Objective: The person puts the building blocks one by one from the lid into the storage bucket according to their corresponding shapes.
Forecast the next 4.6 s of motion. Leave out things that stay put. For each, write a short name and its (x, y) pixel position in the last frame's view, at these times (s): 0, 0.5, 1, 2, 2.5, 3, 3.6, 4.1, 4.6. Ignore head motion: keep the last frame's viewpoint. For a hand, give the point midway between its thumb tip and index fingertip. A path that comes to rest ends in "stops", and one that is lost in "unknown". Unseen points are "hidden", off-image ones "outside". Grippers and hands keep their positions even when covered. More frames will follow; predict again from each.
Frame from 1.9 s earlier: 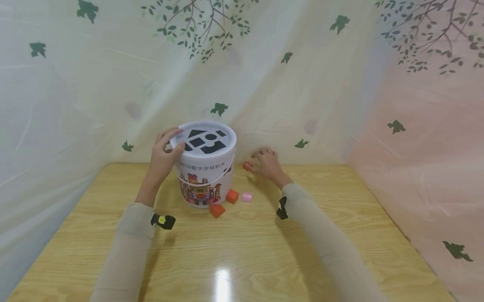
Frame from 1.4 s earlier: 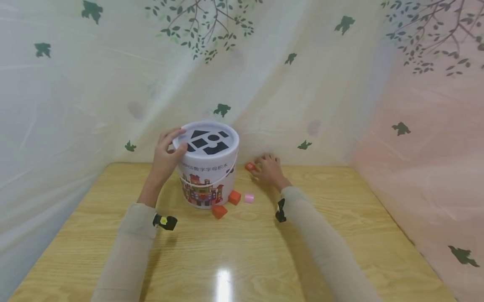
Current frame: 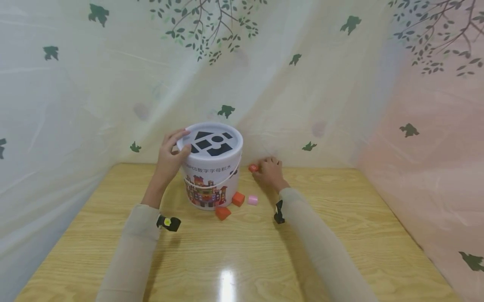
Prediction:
small orange block with white marking: (253, 168) (254, 168) (256, 171) (253, 149) (240, 129) (213, 132) (205, 135) (203, 138) (203, 140)
right hand: (258, 173) (258, 172) (260, 175) (257, 151) (245, 132) (218, 135) (209, 139) (208, 142) (207, 143)

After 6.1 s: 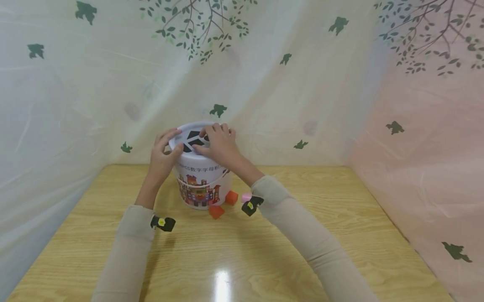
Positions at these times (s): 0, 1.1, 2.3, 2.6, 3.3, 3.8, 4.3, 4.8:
right hand: (199, 141) (236, 141) (246, 193) (247, 196) (247, 200) stops

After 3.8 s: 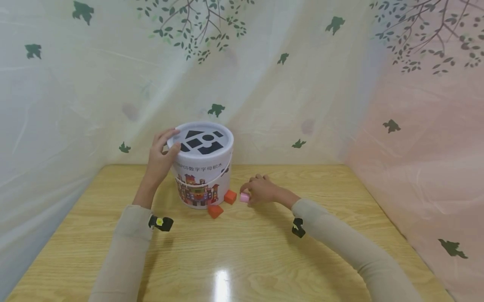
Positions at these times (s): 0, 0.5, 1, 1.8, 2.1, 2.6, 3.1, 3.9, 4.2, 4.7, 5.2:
pink cylinder block: (244, 197) (244, 199) (245, 200) (247, 194) (245, 179) (222, 154) (200, 142) (186, 142) (184, 143) (183, 145) (179, 149)
right hand: (245, 199) (246, 199) (247, 201) (247, 194) (245, 179) (223, 154) (199, 142) (184, 141) (182, 143) stops

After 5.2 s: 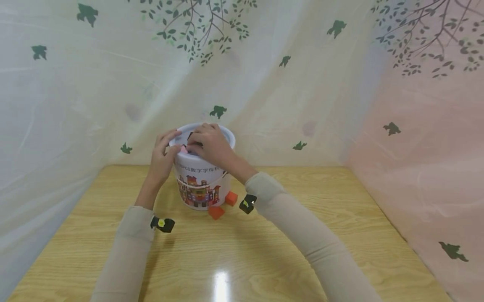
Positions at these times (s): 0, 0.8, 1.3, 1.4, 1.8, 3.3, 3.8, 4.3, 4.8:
right hand: (187, 145) (189, 144) (195, 138) (200, 138) (225, 143) (236, 197) (235, 200) (235, 200) (241, 197)

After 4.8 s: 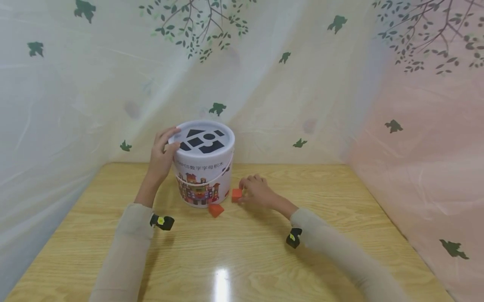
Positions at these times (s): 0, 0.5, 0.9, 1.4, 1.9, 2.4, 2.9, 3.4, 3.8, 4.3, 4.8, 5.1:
orange cube block: (237, 195) (243, 184) (248, 157) (241, 134) (219, 131) (204, 134) (196, 137) (196, 138) (195, 139) (194, 140) hidden hidden
right hand: (240, 195) (246, 183) (252, 157) (245, 134) (224, 130) (208, 132) (200, 135) (200, 136) (199, 137) (198, 138) (202, 137) (204, 137)

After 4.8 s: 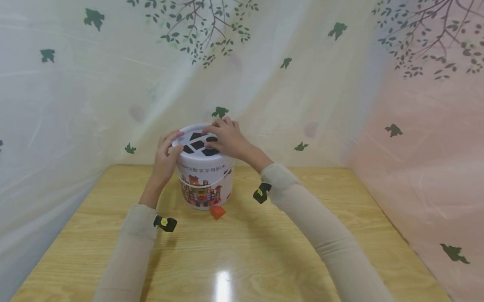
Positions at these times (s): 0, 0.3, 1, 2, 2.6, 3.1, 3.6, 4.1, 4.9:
orange triangular block: (217, 212) (217, 212) (217, 212) (217, 212) (216, 211) (216, 212) (219, 214) (221, 215) (215, 200)
right hand: (204, 140) (207, 139) (219, 148) (222, 200) (214, 213) (214, 212) (217, 213) (218, 215) (218, 196)

